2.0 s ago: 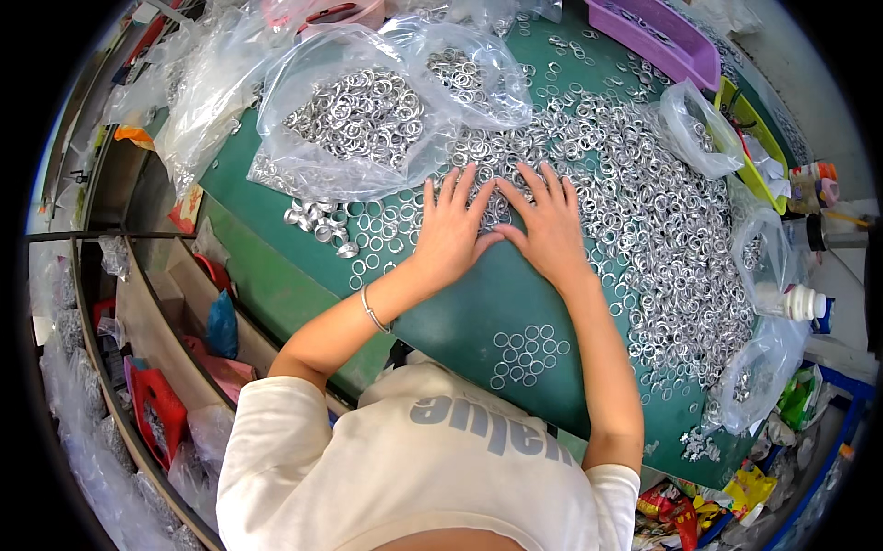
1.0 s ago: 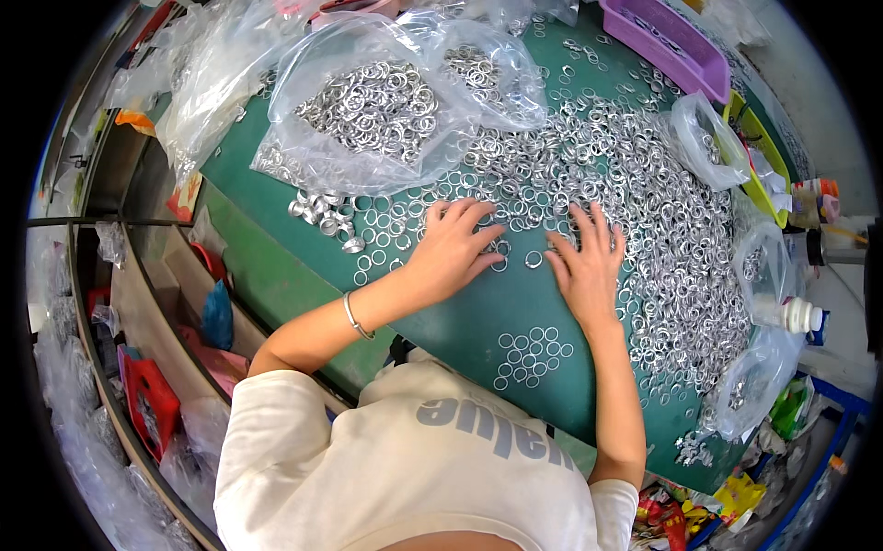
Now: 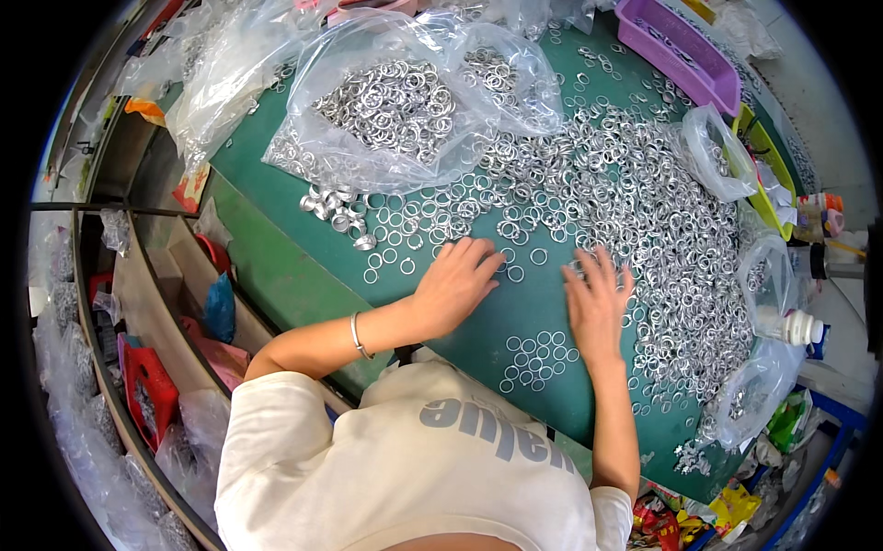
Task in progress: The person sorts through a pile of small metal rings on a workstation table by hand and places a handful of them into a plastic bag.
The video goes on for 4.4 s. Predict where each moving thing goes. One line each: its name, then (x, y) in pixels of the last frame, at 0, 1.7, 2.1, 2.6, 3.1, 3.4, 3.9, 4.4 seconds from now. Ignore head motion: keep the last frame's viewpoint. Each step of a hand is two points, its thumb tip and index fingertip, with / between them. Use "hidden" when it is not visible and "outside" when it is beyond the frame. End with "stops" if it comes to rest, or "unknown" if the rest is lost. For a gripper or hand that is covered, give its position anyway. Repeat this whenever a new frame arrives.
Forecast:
left hand: (492, 284)/(505, 260) (504, 347)/(527, 341) (501, 300)/(522, 286) (508, 265)/(529, 232) (484, 253)/(493, 228) (511, 309)/(542, 286) (511, 280)/(552, 250) (514, 324)/(551, 309)
right hand: (567, 291)/(564, 273) (543, 347)/(548, 324) (560, 265)/(571, 241) (553, 256)/(563, 229) (542, 271)/(545, 244) (546, 327)/(551, 299) (596, 310)/(603, 288) (589, 290)/(599, 268)

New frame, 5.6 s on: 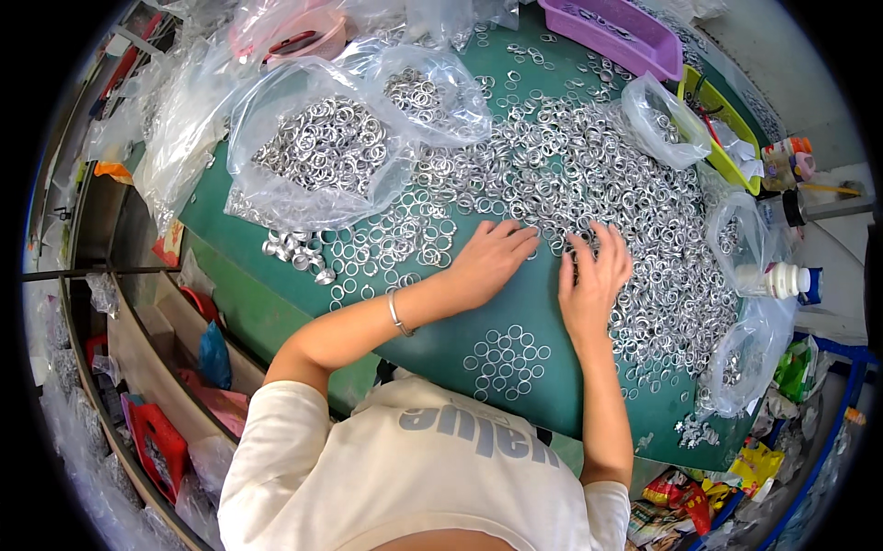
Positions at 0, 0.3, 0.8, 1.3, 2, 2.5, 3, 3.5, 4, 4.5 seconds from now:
handful of thin silver rings: (506, 362) (506, 362) (506, 362) (496, 360) (493, 356) (481, 362) (471, 384) (467, 379) (492, 366) (475, 369)
left hand: (498, 263)/(534, 238) (459, 311)/(494, 280) (486, 318)/(529, 292) (436, 394)/(450, 399) (485, 346)/(516, 387) (476, 346)/(490, 371) (484, 344)/(511, 383) (514, 338)/(511, 358) (511, 344)/(520, 357) (502, 351)/(503, 361)
right hand: (574, 257)/(578, 238) (556, 259)/(554, 240) (538, 349)/(541, 321) (507, 375)/(513, 330) (493, 413)/(509, 368) (472, 412)/(469, 383) (471, 379)/(460, 344) (475, 415)/(468, 401) (484, 378)/(477, 360) (518, 333)/(513, 312)

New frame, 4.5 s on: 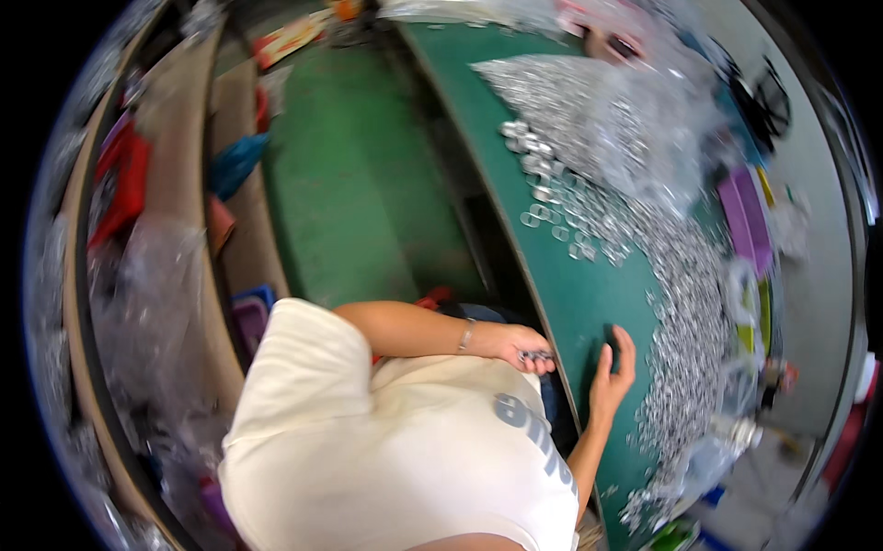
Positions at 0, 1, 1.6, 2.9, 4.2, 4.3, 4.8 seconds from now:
handful of thin silver rings: (534, 357) (661, 186) hidden hidden hidden hidden hidden
left hand: (559, 357)/(556, 366) (666, 169)/(671, 171) (686, 284)/(701, 269) (589, 306)/(611, 312) (609, 337)/(634, 338) (605, 352)/(629, 354) (581, 330)/(610, 332)
right hand: (608, 348)/(615, 331) (614, 358)/(615, 349) (626, 394)/(653, 399) (623, 388)/(635, 380) (601, 379)/(622, 364) (599, 385)/(618, 372) (592, 371)/(615, 356)

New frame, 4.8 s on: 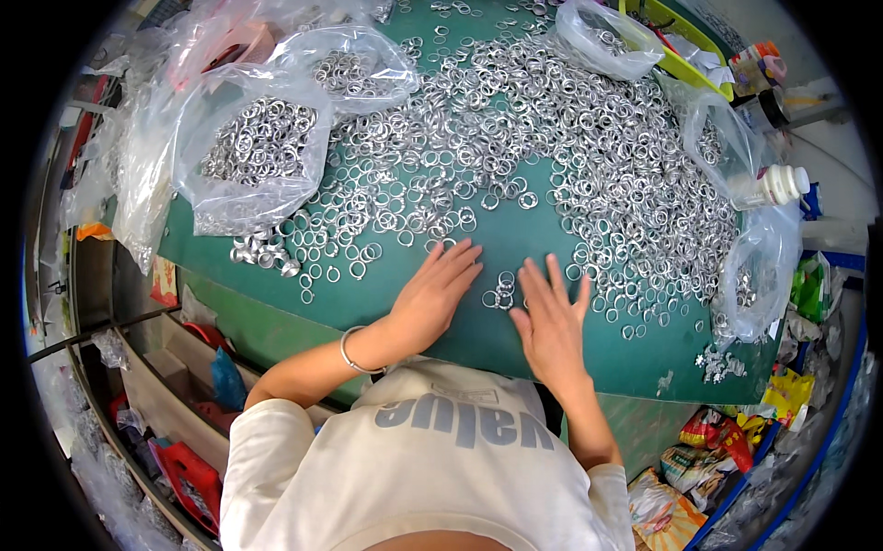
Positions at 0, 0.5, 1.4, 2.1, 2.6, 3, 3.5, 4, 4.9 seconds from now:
small cluster of ornate silver rings: (499, 291) (491, 309) (484, 307) (491, 303) (494, 308) (487, 300) stops
left hand: (457, 296)/(485, 268) (442, 318)/(476, 291) (431, 280)/(463, 237) (481, 238)/(505, 199) (470, 300)/(499, 279) (446, 259)/(465, 233) (492, 222)/(509, 201) (437, 207)/(439, 182) (447, 246)/(480, 214)
right hand: (515, 312)/(524, 275) (551, 322)/(553, 300) (494, 296)/(485, 263) (519, 222)/(518, 196) (528, 221)/(530, 209) (549, 250)/(550, 235) (544, 220)/(544, 198) (524, 281)/(527, 250) (538, 247)/(537, 225)

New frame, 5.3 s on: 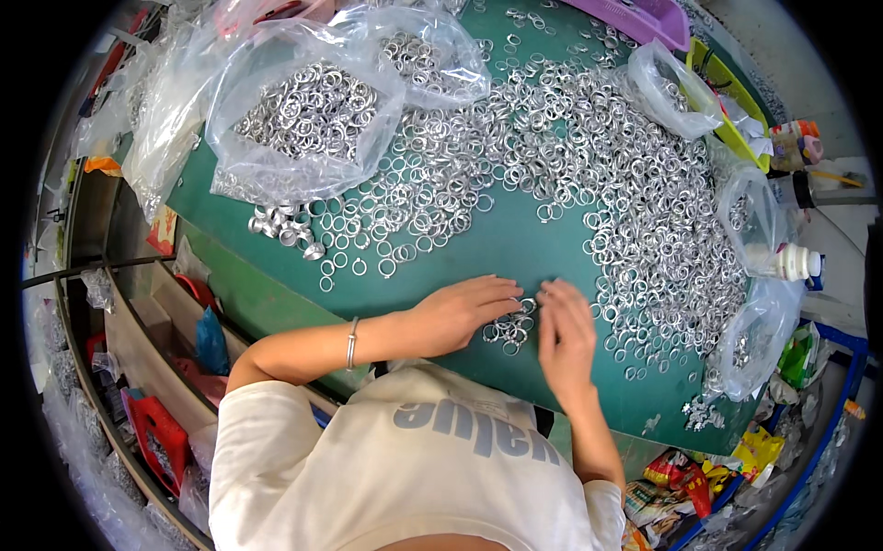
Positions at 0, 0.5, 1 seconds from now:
left hand: (472, 310)/(521, 291) (483, 275)/(517, 245) (478, 231)/(502, 194)
right hand: (540, 305)/(542, 282) (575, 260)/(586, 234) (544, 260)/(555, 222)

